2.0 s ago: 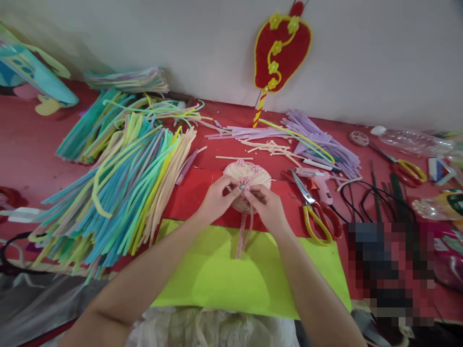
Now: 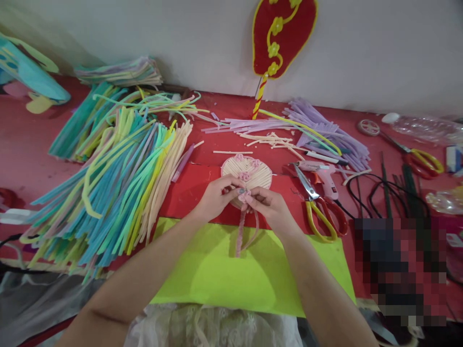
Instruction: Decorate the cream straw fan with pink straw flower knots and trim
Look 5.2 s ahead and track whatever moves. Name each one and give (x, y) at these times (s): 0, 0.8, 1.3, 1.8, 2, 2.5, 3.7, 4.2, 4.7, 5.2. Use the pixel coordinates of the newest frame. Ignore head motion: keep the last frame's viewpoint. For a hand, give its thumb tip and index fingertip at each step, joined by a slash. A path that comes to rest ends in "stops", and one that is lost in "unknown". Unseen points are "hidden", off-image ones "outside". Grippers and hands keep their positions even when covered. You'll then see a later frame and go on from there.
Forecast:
cream round fan with pink handle: (246, 181) (246, 181) (246, 181) (246, 181) (246, 181) (246, 181) (247, 184) (246, 182) (248, 178) (250, 172)
pink pipe-cleaner flower with long tail: (255, 212) (256, 212) (256, 207) (252, 203) (252, 203) (253, 208) (280, 197) (274, 196) (276, 193) (257, 213)
left hand: (241, 189)/(244, 190) (242, 190)/(244, 191) (245, 190)/(245, 189) (242, 187)/(241, 188) (242, 186)/(241, 191) (246, 188)/(244, 192) (216, 167)/(225, 169) (229, 179)/(228, 165) (238, 182)/(233, 168) (237, 181)/(236, 170)
right hand: (245, 197)/(244, 202) (244, 198)/(243, 201) (251, 190)/(248, 195) (249, 190)/(246, 191) (249, 191)/(246, 193) (247, 193)/(244, 196) (286, 175)/(280, 179) (278, 177)/(278, 179) (284, 176)/(281, 176) (253, 197)/(248, 197)

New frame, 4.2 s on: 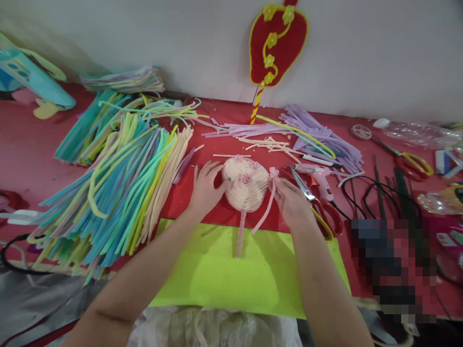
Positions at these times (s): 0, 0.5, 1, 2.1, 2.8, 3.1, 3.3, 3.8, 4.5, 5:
cream round fan with pink handle: (245, 184) (247, 181) (249, 175) (249, 177) (246, 179) (246, 178) (245, 177) (228, 168) (237, 173) (251, 186)
pink pipe-cleaner flower with long tail: (271, 198) (273, 194) (256, 213) (251, 207) (243, 208) (243, 206) (242, 208) (245, 198) (277, 184) (295, 177)
left hand: (229, 181)/(227, 168) (237, 184)/(232, 170) (236, 183)/(235, 172) (238, 187)/(236, 169) (239, 192)/(238, 179) (236, 186)/(236, 180) (240, 190)/(236, 177) (223, 178)/(219, 165) (229, 183)/(226, 166) (241, 194)/(239, 177)
right hand: (275, 179)/(275, 181) (281, 178)/(278, 178) (251, 198)/(247, 198) (256, 196)/(250, 193) (246, 198)/(242, 193) (246, 198)/(240, 194) (245, 198)/(238, 196) (246, 202)/(247, 187) (292, 188)/(282, 180) (296, 184)/(291, 179)

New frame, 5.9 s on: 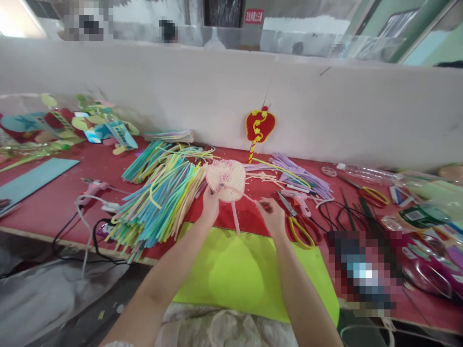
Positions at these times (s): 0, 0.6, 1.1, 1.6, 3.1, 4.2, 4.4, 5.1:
cream round fan with pink handle: (226, 181) (229, 182) (239, 187) (237, 186) (241, 187) stops
pink pipe-cleaner flower with long tail: (250, 199) (240, 207) (240, 206) stops
left hand: (225, 186)/(220, 178) (226, 187)/(222, 181) (234, 191)/(231, 186) (233, 191)/(230, 184) (235, 191)/(231, 181) (233, 191)/(231, 190) (232, 191)/(231, 191) (233, 190)/(222, 179)
right hand: (258, 203)/(260, 205) (240, 214)/(240, 215) (241, 211)/(242, 210) (243, 209)/(241, 201) stops

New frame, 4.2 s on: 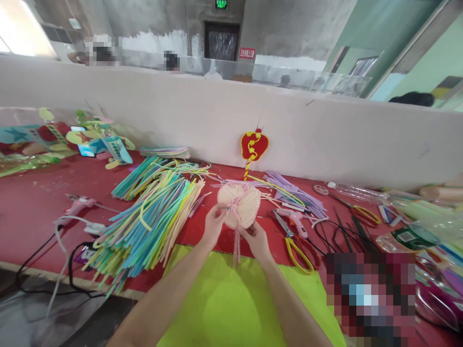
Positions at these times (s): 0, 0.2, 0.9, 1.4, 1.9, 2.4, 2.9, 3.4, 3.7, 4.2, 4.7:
cream round fan with pink handle: (239, 205) (240, 206) (239, 205) (233, 207) (237, 221) stops
pink pipe-cleaner flower with long tail: (237, 222) (237, 222) (236, 224) (249, 227) (260, 220) (260, 215) (264, 215) (259, 217) (232, 206) (246, 215) (264, 210)
left hand: (229, 210)/(227, 210) (228, 211)/(227, 211) (229, 210)/(218, 197) (223, 209)/(222, 204) (225, 214)/(224, 206) (234, 215)/(234, 220) (246, 236)/(249, 229) (238, 223)/(244, 220) (237, 220)/(237, 217) (241, 226)/(242, 224) (221, 207)/(221, 205)
right hand: (239, 227)/(240, 219) (238, 227)/(240, 219) (238, 228)/(240, 220) (246, 228)/(250, 215) (261, 221)/(261, 220) (259, 223)/(261, 220) (257, 223)/(262, 222) (251, 227)/(256, 222) (246, 224)/(246, 222) (242, 228)/(241, 225) (261, 220)/(259, 219)

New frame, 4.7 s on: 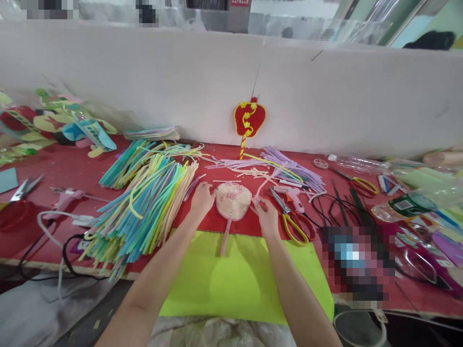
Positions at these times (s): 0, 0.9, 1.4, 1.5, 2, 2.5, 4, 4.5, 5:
pink pipe-cleaner flower with long tail: (260, 189) (257, 188) (245, 187) (241, 186) (229, 194) stops
left hand: (215, 190)/(215, 187) (217, 195)/(215, 192) (222, 196)/(225, 195) (222, 197)/(225, 196) (223, 200)/(226, 195) (224, 202)/(228, 200) (223, 202)/(230, 195) (220, 203)/(230, 197) (222, 204)/(228, 199)
right hand: (256, 200)/(255, 199) (256, 194)/(256, 195) (247, 200)/(249, 198) (246, 200)/(247, 199) (237, 208)/(237, 208) (238, 209)/(235, 208) stops

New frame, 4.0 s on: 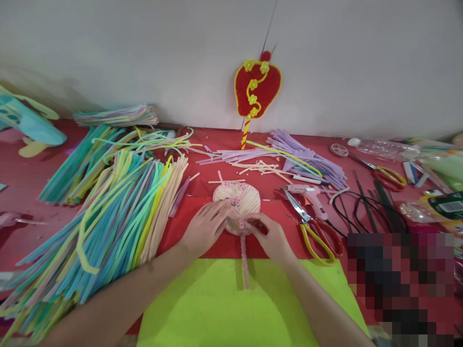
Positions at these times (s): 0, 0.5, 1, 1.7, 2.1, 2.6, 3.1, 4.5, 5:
pink pipe-cleaner flower with long tail: (231, 206) (231, 204) (230, 207) (230, 211) (231, 211) (232, 215) (232, 216) (233, 221) (233, 222)
right hand: (247, 224)/(244, 222) (246, 225)/(241, 223) (244, 224)/(239, 222) (241, 229)/(235, 228) (247, 229)/(242, 226) (253, 221)/(250, 221) (253, 224)/(249, 225) (258, 223)/(253, 224) (255, 220)/(252, 220)

